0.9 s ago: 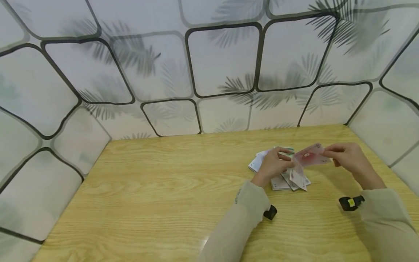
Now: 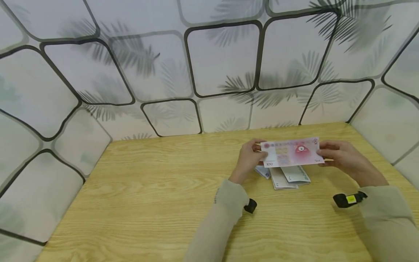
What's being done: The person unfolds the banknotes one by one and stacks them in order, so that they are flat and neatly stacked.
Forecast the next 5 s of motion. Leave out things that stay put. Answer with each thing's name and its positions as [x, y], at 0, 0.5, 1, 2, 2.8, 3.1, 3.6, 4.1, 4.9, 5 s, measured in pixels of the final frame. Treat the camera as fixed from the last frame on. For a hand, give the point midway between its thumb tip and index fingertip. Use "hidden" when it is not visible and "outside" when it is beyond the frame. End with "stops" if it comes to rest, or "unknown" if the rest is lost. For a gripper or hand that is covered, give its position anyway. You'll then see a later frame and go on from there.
pink 100 banknote: [292, 152] [276, 149] [262, 149] [243, 153] [226, 155] [220, 160] [215, 163] [213, 164] [208, 165] [207, 166]
left hand: [267, 147] [253, 143] [241, 147] [222, 151] [206, 155] [201, 157] [197, 159] [196, 161] [188, 164] [188, 166]
right hand: [314, 150] [299, 149] [289, 150] [267, 152] [249, 156] [243, 160] [235, 165] [234, 165] [229, 165] [230, 166]

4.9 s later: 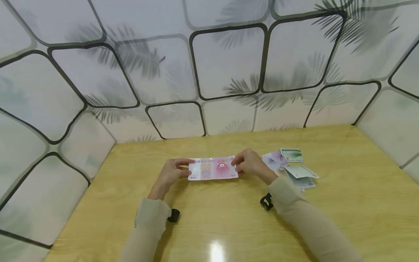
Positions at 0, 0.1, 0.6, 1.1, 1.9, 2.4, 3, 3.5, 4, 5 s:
left hand: [193, 166] [193, 168] [191, 170] [187, 166] [203, 160] [222, 163] [247, 162] [267, 163] [285, 167] [308, 178]
right hand: [234, 167] [234, 169] [230, 172] [230, 170] [246, 154] [267, 155] [285, 157] [298, 158] [308, 161] [313, 164]

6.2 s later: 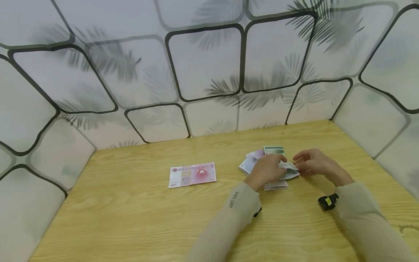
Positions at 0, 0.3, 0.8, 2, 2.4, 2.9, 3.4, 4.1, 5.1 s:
teal 50 banknote: [289, 170] [285, 166] [285, 162] [275, 156] [272, 155] [264, 153] [258, 154] [247, 153] [233, 154]
left hand: [286, 166] [279, 154] [263, 149] [250, 150] [246, 150] [238, 147] [233, 147] [222, 149] [208, 151]
right hand: [294, 163] [292, 163] [294, 162] [294, 154] [292, 152] [285, 150] [279, 150] [269, 150] [255, 149]

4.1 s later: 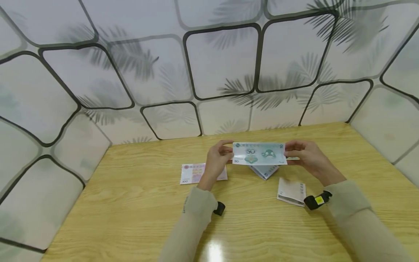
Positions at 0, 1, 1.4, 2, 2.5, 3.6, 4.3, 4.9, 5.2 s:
teal 50 banknote: [259, 154] [244, 154] [238, 153] [229, 154] [222, 154] [207, 160] [205, 162] [204, 167] [205, 168]
left hand: [234, 148] [220, 150] [215, 150] [206, 151] [200, 152] [185, 158] [182, 161] [183, 165] [184, 166]
right hand: [282, 150] [268, 149] [262, 148] [253, 148] [246, 149] [230, 155] [226, 157] [225, 160] [225, 160]

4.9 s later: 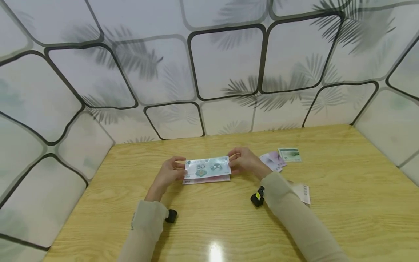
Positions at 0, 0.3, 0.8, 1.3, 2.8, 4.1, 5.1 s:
left hand: [186, 166] [187, 166] [185, 165] [185, 164] [213, 158] [245, 159] [263, 165]
right hand: [227, 161] [228, 161] [227, 162] [230, 160] [265, 148] [288, 155] [300, 163]

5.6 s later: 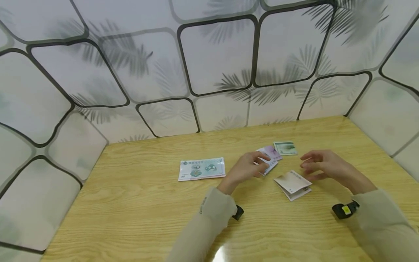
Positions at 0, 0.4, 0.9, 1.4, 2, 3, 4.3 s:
brown 20 banknote: [293, 184] [293, 184] [293, 184] [297, 184] [298, 182] [291, 169] [284, 159]
left hand: [269, 163] [280, 169] [289, 175] [297, 180] [295, 182] [279, 154] [258, 151]

